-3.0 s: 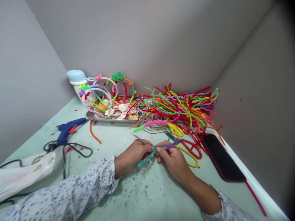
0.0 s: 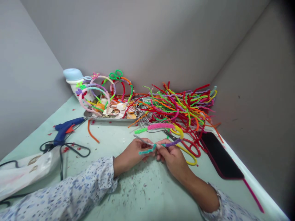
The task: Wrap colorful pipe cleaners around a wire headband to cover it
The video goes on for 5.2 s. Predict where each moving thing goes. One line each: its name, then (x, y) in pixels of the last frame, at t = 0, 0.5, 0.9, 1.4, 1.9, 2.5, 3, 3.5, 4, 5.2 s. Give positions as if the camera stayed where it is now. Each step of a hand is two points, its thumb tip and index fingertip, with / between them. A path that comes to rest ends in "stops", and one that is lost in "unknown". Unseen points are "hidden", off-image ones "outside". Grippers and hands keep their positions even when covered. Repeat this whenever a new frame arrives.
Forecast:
wire headband wrapped in green, pink, yellow and purple: (171, 126) (169, 124) (170, 129) (167, 136) (164, 141) (162, 136) (165, 132) (162, 134) (165, 132) (164, 141)
teal pipe cleaner: (148, 152) (149, 147) (151, 142) (149, 136) (147, 134) (149, 141) (149, 142) (149, 142) (150, 140) (147, 135)
left hand: (159, 150)/(155, 153) (155, 149)/(154, 150) (155, 147)/(152, 149) (155, 146)/(151, 152) (153, 145)/(146, 155) (151, 144)/(146, 152) (153, 144)/(147, 151) (151, 145)/(146, 151) (153, 143)/(148, 151) (150, 145)/(144, 156)
right hand: (157, 144)/(156, 148) (157, 144)/(156, 148) (157, 145)/(155, 148) (156, 146)/(154, 149) (155, 147)/(155, 158) (155, 148)/(152, 150) (155, 148)/(154, 148) (155, 150)/(153, 151) (156, 147)/(155, 151) (156, 147)/(158, 159)

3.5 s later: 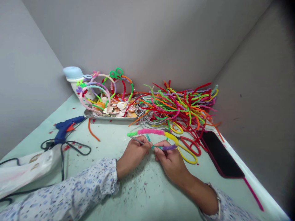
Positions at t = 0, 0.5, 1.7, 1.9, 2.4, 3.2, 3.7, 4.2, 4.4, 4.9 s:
wire headband wrapped in green, pink, yellow and purple: (163, 133) (166, 131) (165, 140) (161, 142) (172, 129) (173, 140) (173, 147) (174, 150) (174, 145) (176, 145)
teal pipe cleaner: (149, 141) (151, 139) (148, 133) (148, 135) (153, 138) (150, 133) (151, 135) (152, 137) (153, 138) (156, 140)
left hand: (152, 143)/(147, 150) (154, 141)/(149, 150) (150, 143)/(145, 154) (150, 146)/(146, 152) (154, 143)/(152, 145) (154, 144)/(153, 146) (153, 144)/(157, 143) stops
right hand: (156, 148)/(154, 150) (157, 146)/(155, 150) (157, 146)/(159, 158) (156, 149)/(159, 159) (159, 143)/(158, 147) (159, 143)/(160, 156) (160, 145)/(159, 147) (161, 144)/(160, 146) (161, 144)/(160, 150) (161, 144)/(160, 151)

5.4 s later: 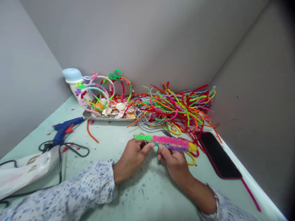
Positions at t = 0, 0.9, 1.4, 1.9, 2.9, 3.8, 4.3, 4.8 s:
wire headband wrapped in green, pink, yellow and purple: (180, 143) (187, 142) (169, 133) (166, 132) (164, 132) (163, 136) (164, 136) (167, 140)
teal pipe cleaner: (156, 144) (149, 156) (150, 158) (150, 160) (150, 157) (152, 157) (151, 157) (154, 159)
left hand: (155, 143)/(156, 149) (156, 143)/(156, 153) (154, 143)/(152, 149) (152, 145)/(148, 151) (151, 147)/(147, 152) (152, 146)/(149, 151) (154, 147)/(149, 154) (153, 149)/(153, 158)
right hand: (160, 145)/(159, 150) (161, 145)/(160, 156) (157, 145)/(156, 149) (156, 146)/(155, 150) (156, 147)/(155, 150) (155, 145)/(154, 148) (155, 147)/(154, 151) (156, 145)/(158, 159)

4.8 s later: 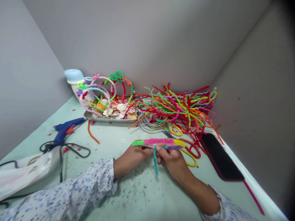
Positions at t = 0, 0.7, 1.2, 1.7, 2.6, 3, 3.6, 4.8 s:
wire headband wrapped in green, pink, yellow and purple: (169, 141) (170, 137) (168, 137) (167, 136) (164, 135) (163, 135) (165, 128) (168, 120)
teal pipe cleaner: (155, 160) (155, 157) (157, 149) (154, 144) (151, 142) (151, 143) (151, 139) (152, 141)
left hand: (155, 150)/(154, 159) (161, 151)/(157, 151) (160, 149)/(156, 152) (158, 148)/(152, 151) (154, 144)/(149, 152) (152, 145)/(148, 149) (154, 144)/(149, 151) (152, 141)/(151, 153)
right hand: (157, 146)/(159, 160) (158, 146)/(157, 151) (158, 147)/(157, 152) (157, 147)/(156, 151) (157, 147)/(155, 149) (156, 150)/(154, 151) (157, 149)/(156, 153) (157, 147)/(156, 153)

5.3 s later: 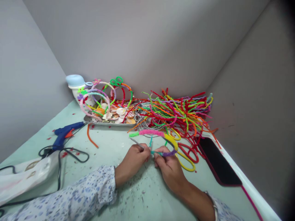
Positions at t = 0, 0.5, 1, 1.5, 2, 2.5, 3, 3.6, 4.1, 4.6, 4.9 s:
wire headband wrapped in green, pink, yellow and purple: (162, 134) (168, 140) (154, 162) (173, 134) (171, 144) (171, 158) (169, 160) (169, 159) (168, 165) (173, 149) (168, 148)
teal pipe cleaner: (152, 145) (152, 144) (151, 145) (154, 145) (151, 137) (152, 139) (152, 140) (155, 147) (156, 150) (151, 158) (150, 160)
left hand: (150, 149)/(147, 158) (152, 146)/(148, 160) (153, 148)/(144, 157) (153, 149)/(149, 148) (153, 150)/(153, 149) (151, 150)/(154, 148) (151, 149)/(153, 147) (152, 149)/(154, 148) (153, 148)/(154, 150) (154, 149)/(155, 153) (153, 148)/(152, 153)
right hand: (156, 153)/(154, 157) (157, 150)/(155, 157) (157, 156)/(156, 158) (159, 148)/(160, 156) (158, 149)/(159, 158) (157, 148)/(158, 153) (157, 148)/(159, 153) (158, 149)/(159, 153) (159, 150)/(159, 154) (159, 151)/(159, 153) (157, 150)/(159, 160)

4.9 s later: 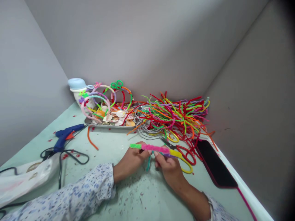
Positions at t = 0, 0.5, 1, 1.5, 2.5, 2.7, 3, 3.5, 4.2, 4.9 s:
wire headband wrapped in green, pink, yellow and purple: (166, 150) (161, 142) (158, 138) (151, 131) (154, 136) (150, 134) (152, 135) (154, 142) (161, 139) (160, 135)
teal pipe cleaner: (149, 163) (147, 164) (145, 164) (145, 158) (145, 162) (143, 160) (144, 159) (146, 158) (148, 157) (148, 155)
left hand: (151, 151)/(150, 155) (151, 152)/(147, 156) (150, 154)/(147, 157) (147, 148)/(144, 152) (148, 150)/(145, 154) (146, 149)/(143, 153) (146, 150)/(143, 154) (147, 146)/(145, 154) (146, 147)/(142, 155) (149, 150)/(146, 151)
right hand: (156, 153)/(157, 163) (154, 152)/(154, 158) (154, 154)/(154, 159) (149, 159)/(149, 165) (151, 148)/(150, 153) (150, 148)/(149, 153) (150, 148)/(150, 153) (150, 148)/(151, 158) (151, 146)/(151, 155) (151, 146)/(153, 154)

